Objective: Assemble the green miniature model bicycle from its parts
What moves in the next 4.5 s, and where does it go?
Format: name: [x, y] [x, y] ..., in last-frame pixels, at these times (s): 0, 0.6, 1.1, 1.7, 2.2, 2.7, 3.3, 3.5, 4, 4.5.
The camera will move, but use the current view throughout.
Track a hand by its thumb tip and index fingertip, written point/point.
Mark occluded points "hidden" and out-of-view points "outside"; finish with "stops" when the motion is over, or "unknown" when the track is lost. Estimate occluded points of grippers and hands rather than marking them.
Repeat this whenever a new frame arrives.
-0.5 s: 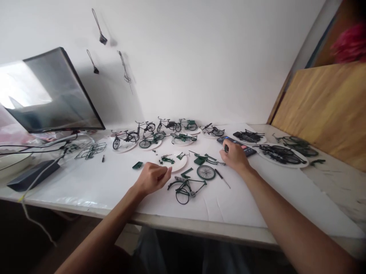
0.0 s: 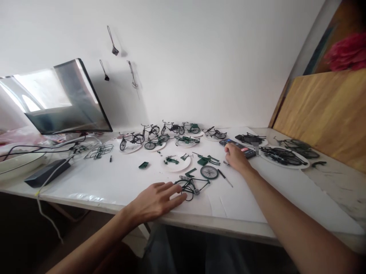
green miniature bicycle frame with chain loop: [192, 186] [191, 185] [192, 186] [191, 185] [191, 187] [192, 187] [193, 194] [192, 195] [191, 194] [193, 191]
small dark green bicycle part: [228, 151] [229, 152] [231, 148] [225, 148] [221, 150] [216, 152] [216, 154] [205, 165] hidden hidden
left hand: [178, 200]/[185, 195] [179, 190]/[181, 190] [179, 197]/[183, 198] [173, 185]/[176, 181] [173, 191]/[178, 190] [176, 194]/[187, 193] [181, 184]/[181, 180] [179, 183]/[178, 179] [178, 182]/[178, 180] [180, 194]/[183, 194]
right hand: [220, 149]/[222, 146] [220, 151]/[224, 152] [229, 149]/[227, 149] [222, 150]/[220, 151] [218, 152]/[217, 153] [214, 154]/[212, 156] [213, 157]/[211, 158] [195, 170]/[198, 170] [188, 187]/[192, 184] [190, 184]/[193, 182]

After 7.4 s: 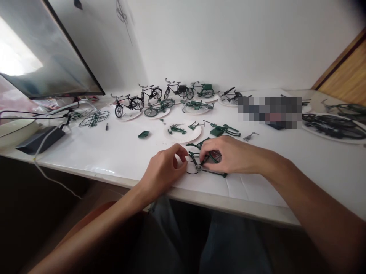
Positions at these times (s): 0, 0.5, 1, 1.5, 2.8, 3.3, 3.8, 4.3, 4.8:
green miniature bicycle frame with chain loop: [202, 163] [202, 163] [197, 162] [199, 161] [201, 170] [204, 172] stops
left hand: [184, 163]/[186, 159] [182, 159]/[183, 155] [183, 159]/[184, 155] [190, 165]/[198, 164] [192, 176]/[202, 173] [200, 183]/[201, 175] [198, 180]/[198, 172] [200, 185]/[200, 175] [198, 186]/[197, 176]
right hand: [208, 165]/[201, 165] [209, 164]/[202, 167] [204, 162]/[196, 164] [199, 160]/[200, 165] [199, 166]/[202, 168] [199, 166]/[201, 171] [196, 169]/[202, 173] stops

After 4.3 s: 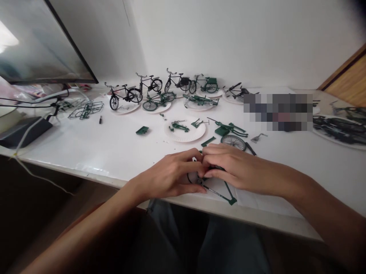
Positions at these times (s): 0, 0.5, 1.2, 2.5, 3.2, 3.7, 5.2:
left hand: [207, 193]/[207, 181] [205, 194]/[203, 181] [204, 192]/[201, 180] [205, 196]/[205, 180] [199, 188]/[204, 180] [198, 187]/[204, 176] [189, 170]/[187, 173]
right hand: [203, 173]/[208, 178] [202, 172]/[210, 176] [204, 176]/[212, 177] [206, 175]/[209, 179] [203, 174]/[209, 177] [202, 175]/[207, 176] [201, 167]/[196, 163]

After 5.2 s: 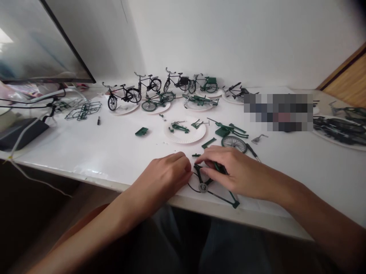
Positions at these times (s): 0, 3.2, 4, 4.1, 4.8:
green miniature bicycle frame with chain loop: [211, 181] [232, 173] stops
green miniature spoked wheel: hidden [259, 157] [227, 124] [229, 122] [215, 132]
thin metal axle pin: hidden hidden [214, 107] [215, 106] [214, 125]
left hand: [191, 173]/[188, 176] [166, 116]/[169, 119] [210, 112]/[213, 110] [209, 112]/[213, 104] [214, 125]/[217, 126]
right hand: [203, 169]/[197, 166] [239, 131]/[222, 115] [225, 119]/[223, 122] [226, 120]/[226, 124] [231, 127]/[223, 130]

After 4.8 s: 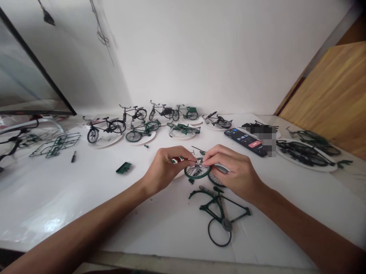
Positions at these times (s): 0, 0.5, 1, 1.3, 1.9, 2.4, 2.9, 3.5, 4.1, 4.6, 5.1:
green miniature spoked wheel: [197, 169] [199, 168] [197, 178] [196, 176] [199, 173] [199, 172] [199, 167] [201, 169] [202, 161] [202, 165] [181, 202]
thin metal axle pin: [196, 162] [199, 163] [197, 172] hidden hidden hidden hidden hidden hidden hidden hidden
left hand: [196, 162]/[199, 163] [197, 164]/[199, 161] [197, 174]/[201, 171] [198, 173]/[202, 164] [199, 172]/[200, 160] [201, 172]/[201, 159] [196, 167]/[206, 149] [194, 169]/[203, 164] [204, 177]/[206, 145] [204, 181]/[212, 151] [186, 216]/[187, 187]
right hand: [211, 163]/[204, 168] [214, 164]/[205, 169] [210, 171]/[203, 177] [210, 171]/[204, 178] [212, 169]/[207, 175] [213, 169]/[207, 175] [213, 167]/[210, 169] [209, 168]/[209, 171] [206, 155]/[201, 147] [204, 164]/[202, 147] [227, 203]/[221, 186]

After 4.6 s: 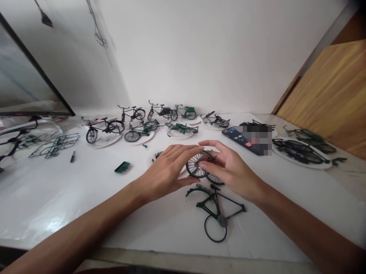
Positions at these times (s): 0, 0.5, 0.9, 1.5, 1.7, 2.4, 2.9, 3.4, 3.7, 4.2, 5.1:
green miniature bicycle frame with chain loop: [217, 206] [217, 206] [212, 203] [213, 214] [214, 217] [208, 212] [207, 211] [210, 213] [210, 212] [213, 210] [211, 207]
green miniature spoked wheel: [198, 164] [178, 199] [182, 227] [186, 252] [193, 252] [193, 250] [196, 248] [198, 255] [198, 252] [201, 247] [201, 242]
left hand: [200, 179]/[208, 149] [183, 213]/[184, 185] [185, 253]/[191, 215] outside/[196, 228] outside/[203, 229] outside/[198, 233] outside/[201, 239] outside/[206, 251] outside/[207, 238] outside/[209, 230] outside/[210, 229]
right hand: [200, 162]/[199, 145] [222, 199]/[216, 183] [217, 254]/[210, 252] [231, 269]/[231, 273] [231, 272]/outside [216, 248]/[215, 252] [211, 253]/[212, 266] [213, 265]/outside [210, 257]/[203, 262] [229, 241]/[215, 222] [225, 241]/[215, 236]

